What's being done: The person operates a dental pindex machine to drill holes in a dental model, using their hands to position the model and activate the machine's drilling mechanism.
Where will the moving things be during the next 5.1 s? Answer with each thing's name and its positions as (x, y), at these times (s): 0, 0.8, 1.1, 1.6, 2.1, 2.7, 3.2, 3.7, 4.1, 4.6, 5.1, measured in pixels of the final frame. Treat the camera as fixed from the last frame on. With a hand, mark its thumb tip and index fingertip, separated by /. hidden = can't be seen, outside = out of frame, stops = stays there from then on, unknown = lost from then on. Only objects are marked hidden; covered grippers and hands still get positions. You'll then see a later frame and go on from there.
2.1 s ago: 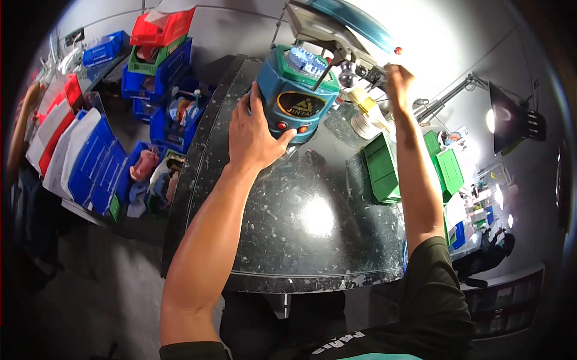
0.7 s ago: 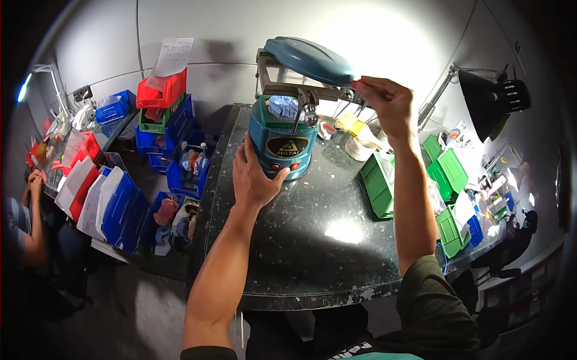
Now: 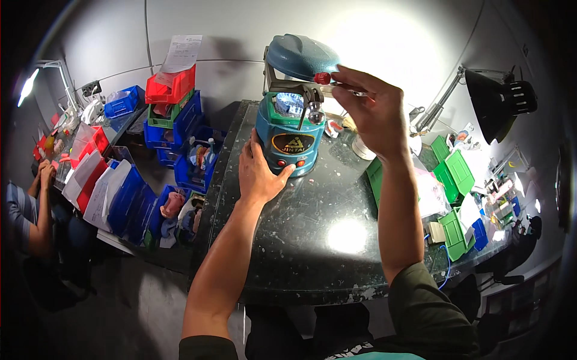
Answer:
clear plastic sheet: (427, 189) (427, 189) (427, 189) (427, 189) (427, 189) (421, 194) (428, 177) (430, 178) (426, 193) stops
left hand: (289, 166)/(252, 130) (283, 169)/(250, 129) (282, 169)/(249, 131) (281, 169)/(250, 131) (274, 166)/(248, 130) (279, 165)/(250, 128) (280, 165)/(252, 129) stops
right hand: (334, 88)/(337, 69) (487, 144)/(486, 124) (486, 153)/(486, 137) (490, 161)/(491, 151) (541, 196)/(542, 193) (430, 183)/(424, 186) (445, 185)/(440, 187) (445, 186)/(441, 189) (422, 185)/(429, 179) (399, 201)/(401, 199) (342, 231)/(343, 227)

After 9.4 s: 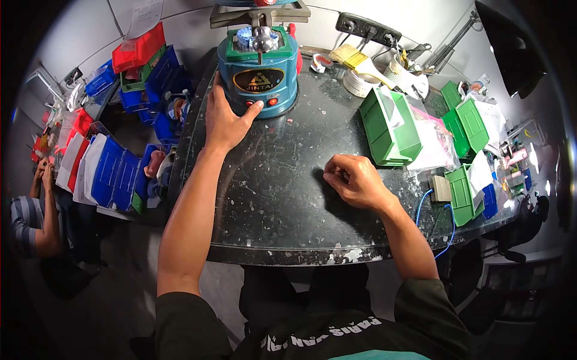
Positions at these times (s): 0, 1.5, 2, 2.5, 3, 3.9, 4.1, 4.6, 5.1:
right hand: (328, 178)/(331, 173) (328, 178)/(331, 173) (328, 178)/(331, 172) (328, 178)/(331, 172) (329, 178)/(332, 173) (346, 173)/(348, 171) (347, 169)/(348, 167) (347, 167)/(348, 165) (341, 169)/(343, 167)

